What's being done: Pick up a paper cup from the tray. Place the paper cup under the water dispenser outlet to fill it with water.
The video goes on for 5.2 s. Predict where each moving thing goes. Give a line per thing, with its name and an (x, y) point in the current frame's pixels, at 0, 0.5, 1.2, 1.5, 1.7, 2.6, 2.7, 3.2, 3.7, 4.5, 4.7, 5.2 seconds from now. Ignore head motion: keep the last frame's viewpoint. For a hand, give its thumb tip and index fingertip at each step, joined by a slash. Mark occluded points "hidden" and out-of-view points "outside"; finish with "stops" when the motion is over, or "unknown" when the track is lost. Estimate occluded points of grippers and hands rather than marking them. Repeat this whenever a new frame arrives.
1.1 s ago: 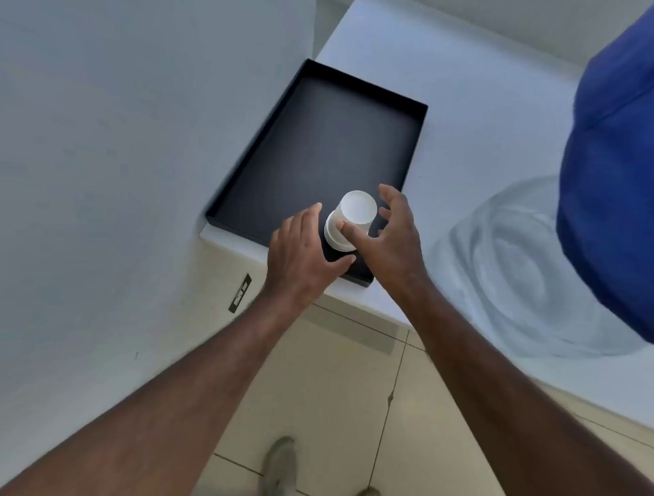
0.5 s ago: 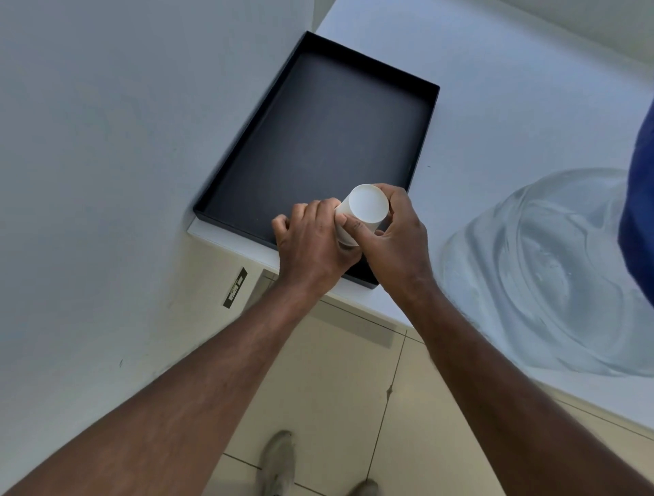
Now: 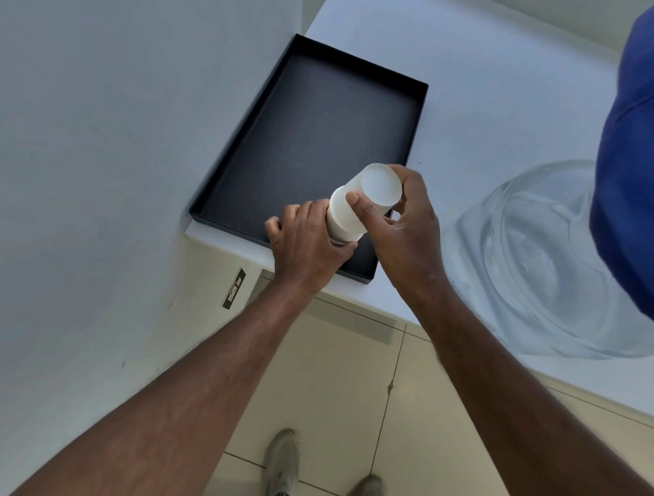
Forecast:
white paper cup: (368, 198) (455, 326) (503, 469) (472, 413) (474, 380) (477, 379) (478, 379) (479, 378) (480, 379) (489, 385) (491, 390) (560, 436)
white dispenser tap lever: hidden hidden (499, 378) (499, 378) (500, 381) (515, 374) (517, 373) (517, 373) (518, 374) (520, 384) (517, 388) (538, 392)
left hand: (354, 236)/(329, 207) (368, 285)/(344, 238) outside/(502, 421) (501, 418)/(516, 369) (490, 396)/(511, 360) (514, 372)/(520, 359) (514, 371)/(519, 359) (514, 371)/(517, 358) (513, 371)/(516, 358) (501, 393)/(510, 380) (492, 399)/(506, 387) (559, 445)/(574, 417)
right hand: (358, 192)/(388, 169) (464, 348)/(491, 325) (475, 480)/(503, 446) (451, 422)/(477, 404) (448, 380)/(475, 367) (450, 380)/(489, 364) (452, 380)/(489, 364) (454, 379)/(490, 363) (455, 380)/(492, 364) (459, 380)/(498, 367) (458, 383)/(501, 373) (530, 429)/(581, 426)

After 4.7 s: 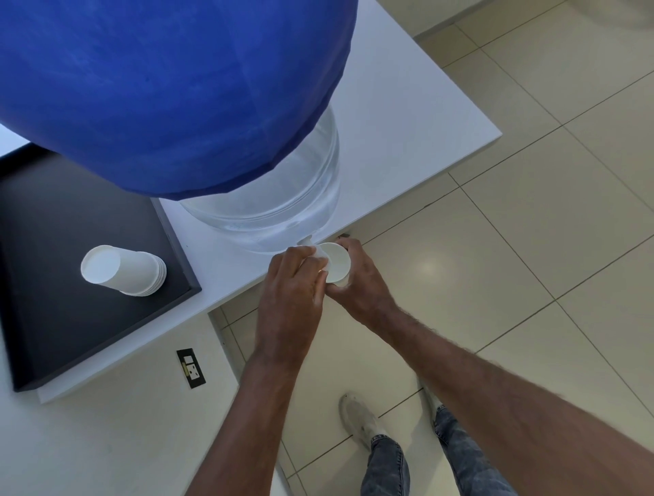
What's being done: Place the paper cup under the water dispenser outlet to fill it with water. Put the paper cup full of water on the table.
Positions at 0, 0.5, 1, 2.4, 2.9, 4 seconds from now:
white paper cup: (333, 265) (383, 249) (465, 96) (413, 38) (412, 38) (415, 31)
white dispenser tap lever: (319, 257) (323, 248) (328, 238) hidden hidden hidden
left hand: (319, 277)/(319, 261) (362, 265)/(356, 239) (412, 131)/(386, 105) (389, 91)/(355, 78) stops
right hand: (314, 282)/(332, 247) (370, 263)/(391, 228) (442, 119)/(470, 82) (401, 58)/(417, 26) (401, 58)/(416, 27) (409, 35)/(428, 9)

